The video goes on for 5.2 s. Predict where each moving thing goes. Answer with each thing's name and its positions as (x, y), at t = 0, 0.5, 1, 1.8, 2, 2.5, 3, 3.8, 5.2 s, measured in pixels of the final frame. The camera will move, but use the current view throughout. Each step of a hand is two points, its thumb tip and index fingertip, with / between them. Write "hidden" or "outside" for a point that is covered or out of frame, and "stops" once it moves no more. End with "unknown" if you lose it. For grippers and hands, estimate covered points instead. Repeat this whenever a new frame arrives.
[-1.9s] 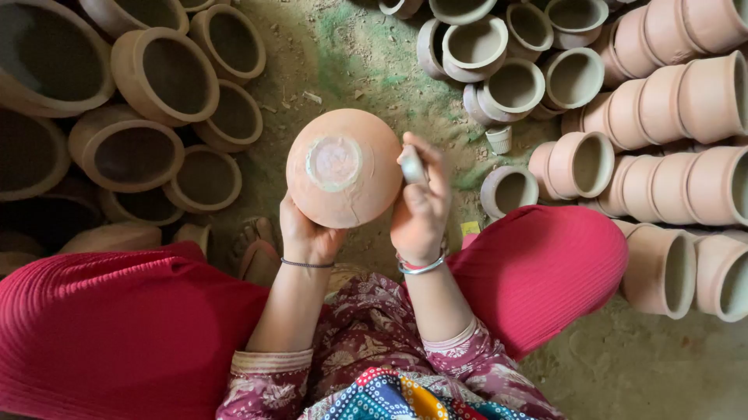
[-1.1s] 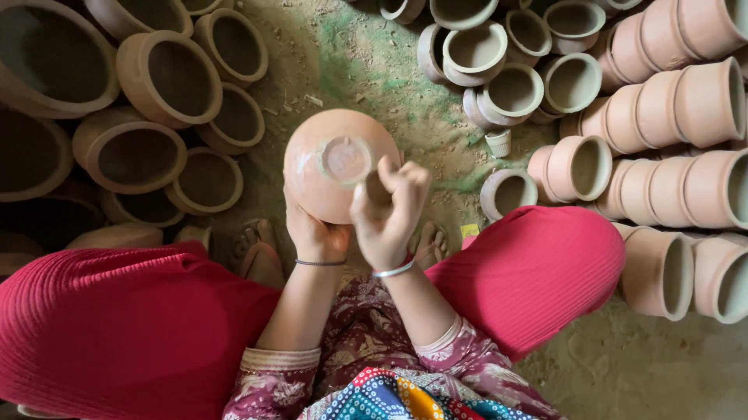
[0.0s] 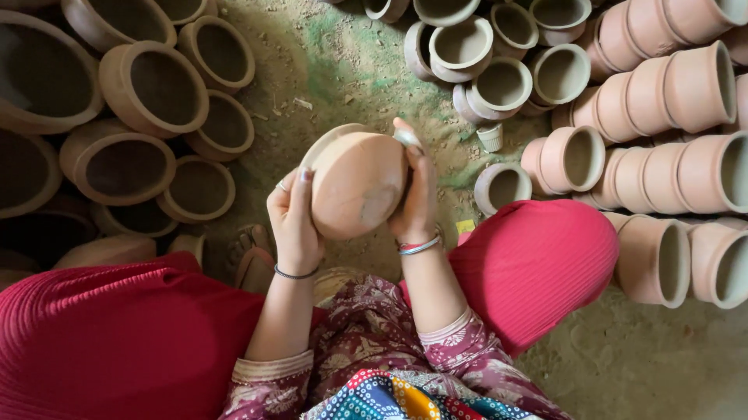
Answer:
tan clay bowl: (354, 182) (355, 178) (340, 173) (369, 184) (351, 189) (346, 182) (367, 199) (334, 190) (342, 191)
metal ring scraper: (408, 140) (417, 147) (343, 198) (423, 140) (418, 147) (410, 142) (409, 144) (356, 197) (382, 174)
left hand: (303, 173)/(320, 166) (321, 182)/(327, 173) (313, 179)/(324, 174) (352, 181)/(349, 203) (312, 175)/(329, 181) (285, 166)/(306, 150) (355, 193)/(341, 216) (312, 170)/(314, 204) (301, 179)/(304, 213)
right hand: (415, 146)/(397, 121) (419, 155)/(423, 121) (322, 205)/(350, 166) (432, 145)/(419, 115) (429, 156)/(415, 117) (419, 156)/(407, 117) (420, 147)/(404, 115) (350, 214)/(340, 175) (389, 190)/(364, 156)

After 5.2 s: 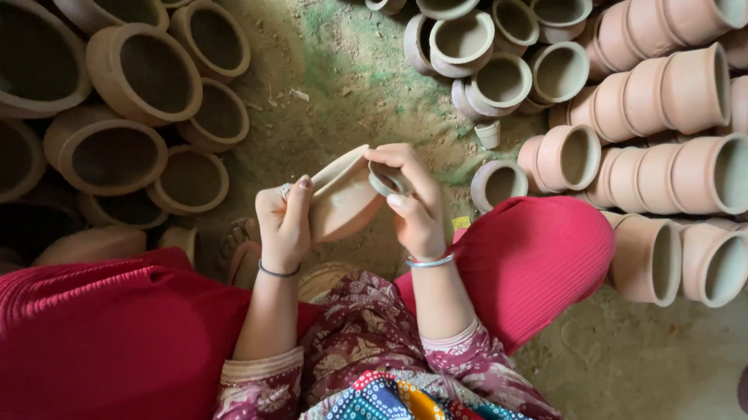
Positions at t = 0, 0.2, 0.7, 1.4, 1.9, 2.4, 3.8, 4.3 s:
tan clay bowl: (345, 195) (345, 197) (344, 201) (334, 195) (348, 203) (361, 178) (369, 211) (343, 192)
metal ring scraper: (388, 180) (379, 194) (375, 199) (370, 205) (397, 158) hidden (440, 151) (388, 240)
left hand: (303, 181)/(304, 215) (309, 184)/(310, 218) (315, 187)/(313, 220) (308, 176)/(313, 211) (320, 172)/(332, 208) (354, 191)/(348, 214) (308, 170)/(314, 211) (290, 171)/(293, 214)
right hand: (396, 197)/(370, 160) (375, 210)/(367, 170) (369, 213)/(363, 174) (367, 224)/(351, 189) (396, 168)/(394, 136) (397, 170)/(375, 152) (472, 153)/(426, 129) (363, 254)/(372, 212)

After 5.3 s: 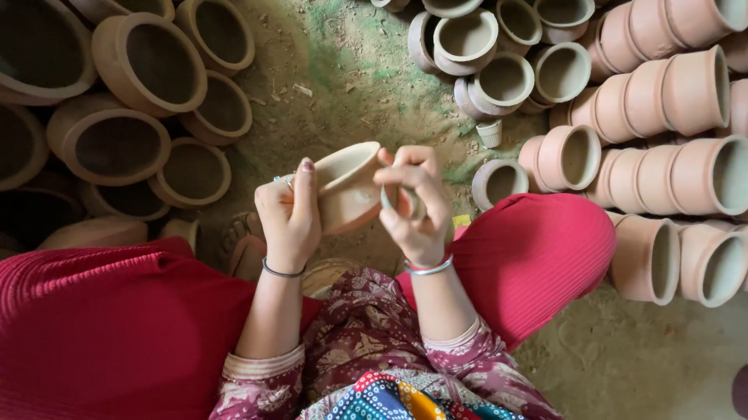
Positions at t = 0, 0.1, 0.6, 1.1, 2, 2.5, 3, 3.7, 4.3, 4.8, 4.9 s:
tan clay bowl: (345, 188) (346, 187) (349, 196) (366, 214) (356, 211) (358, 205) (352, 181) outside outside hidden hidden
metal ring scraper: (401, 201) (389, 217) (389, 176) (443, 151) (429, 222) (406, 217) (420, 150) (436, 152) (431, 144) (451, 147) (451, 147)
left hand: (306, 164)/(309, 206) (304, 163)/(308, 204) (318, 177)/(330, 194) (311, 183)/(305, 215) (297, 192)/(300, 220) (319, 191)/(312, 225) (319, 182)/(330, 178) outside outside (386, 164)/(410, 141) (389, 164)/(413, 141)
right hand: (381, 204)/(380, 179) (368, 222)/(363, 197) (370, 188)/(380, 142) (476, 153)/(427, 129) (406, 241)/(411, 200) (384, 236)/(387, 199) (435, 147)/(417, 126) (459, 142)/(427, 131) (454, 132)/(416, 132) (473, 133)/(434, 128) (474, 135)/(437, 128)

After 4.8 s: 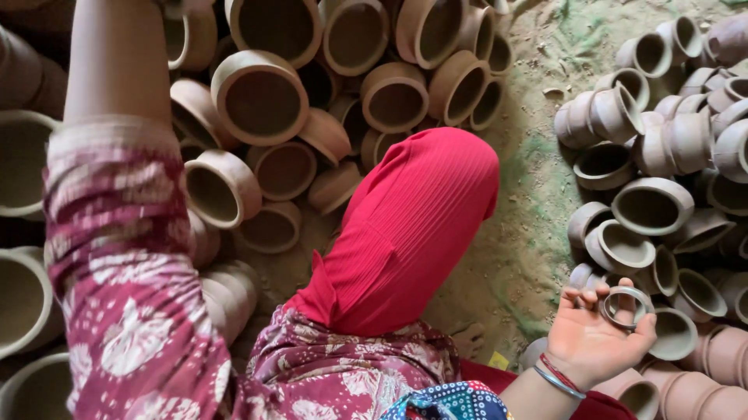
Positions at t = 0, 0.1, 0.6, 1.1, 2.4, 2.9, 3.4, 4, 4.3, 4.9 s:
metal ring scraper: (625, 308) (625, 307) (641, 324) (578, 341) (564, 343) (495, 233) (674, 332) (643, 336) (627, 322) (605, 307)
greyish-pink clay bowl: (535, 354) (535, 354) (535, 354) (535, 354) (518, 332) (541, 226) (565, 266) (565, 289) (549, 294) (535, 286)
left hand: (560, 275)/(602, 278) (562, 277)/(604, 280) (455, 244)/(459, 228) (677, 205)/(685, 184) (543, 313)/(570, 292) (572, 217)/(557, 221) (562, 224)/(579, 219) (564, 269)/(613, 251) (558, 273)/(622, 264) (568, 278)/(628, 200)
right hand: (655, 314)/(623, 286) (655, 316)/(625, 288) (673, 333)/(646, 304) (588, 337)/(577, 328) (572, 329)/(565, 338) (470, 250)/(499, 224) (683, 346)/(667, 307) (638, 336)/(651, 320) (617, 320)/(627, 299) (583, 306)/(602, 284)

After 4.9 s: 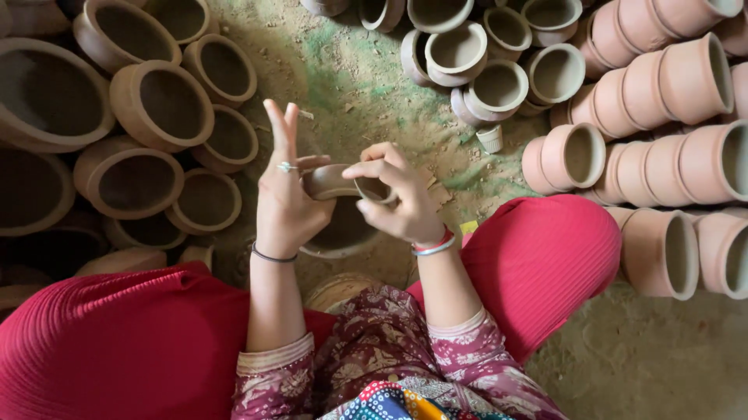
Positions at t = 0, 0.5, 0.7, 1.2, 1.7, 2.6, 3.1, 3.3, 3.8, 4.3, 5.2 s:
metal ring scraper: (376, 187) (421, 163) (404, 177) (414, 166) (420, 173) (398, 168) (401, 173) (417, 171) (410, 175) (369, 199) (396, 166)
greyish-pink clay bowl: (340, 210) (366, 179) (357, 194) (361, 196) (361, 194) (356, 200) (354, 198) (354, 195) (353, 195) (344, 224) (349, 190)
left hand: (337, 190)/(268, 99) (330, 197)/(320, 135) (319, 206)/(323, 147) (320, 205)/(332, 146) (318, 203)/(339, 147) (314, 201)/(341, 147) (313, 195)/(340, 147) (310, 197)/(332, 144) (310, 201)/(325, 141) (323, 212)/(317, 125) (311, 206)/(309, 144)
right hand: (363, 203)/(351, 174) (410, 175)/(411, 141) (397, 179)/(390, 153) (406, 186)/(403, 146) (426, 178)/(411, 165) (396, 173)/(382, 146) (405, 185)/(392, 157) (424, 175)/(407, 159) (414, 182)/(410, 171) (357, 208)/(348, 184) (386, 178)/(383, 142)

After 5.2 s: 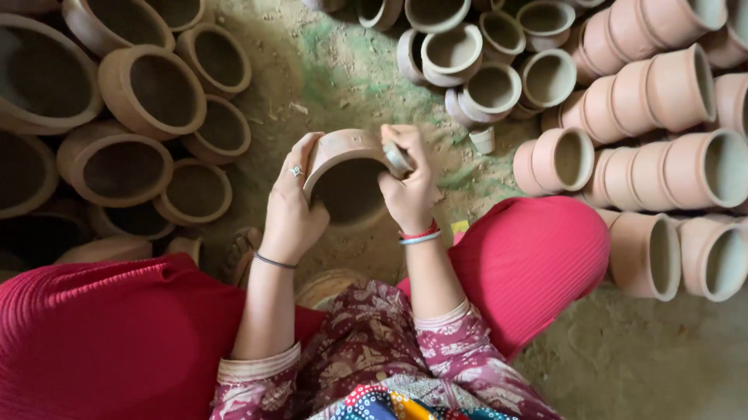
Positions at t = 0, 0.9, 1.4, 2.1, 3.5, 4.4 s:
metal ring scraper: (396, 160) hidden hidden (388, 149) (343, 188) (357, 205)
greyish-pink clay bowl: (349, 181) (339, 211) (353, 175) (358, 207) (328, 175) (299, 163)
left hand: (310, 196)/(312, 134) (319, 179)/(301, 134) (310, 179)/(330, 188) (333, 181)/(334, 197) (311, 173)/(320, 168) (253, 162)/(277, 168)
right hand: (386, 172)/(384, 135) (346, 169)/(323, 151) (396, 146)/(369, 127) (398, 157)/(381, 114) (323, 198)/(339, 153) (346, 215)/(352, 183)

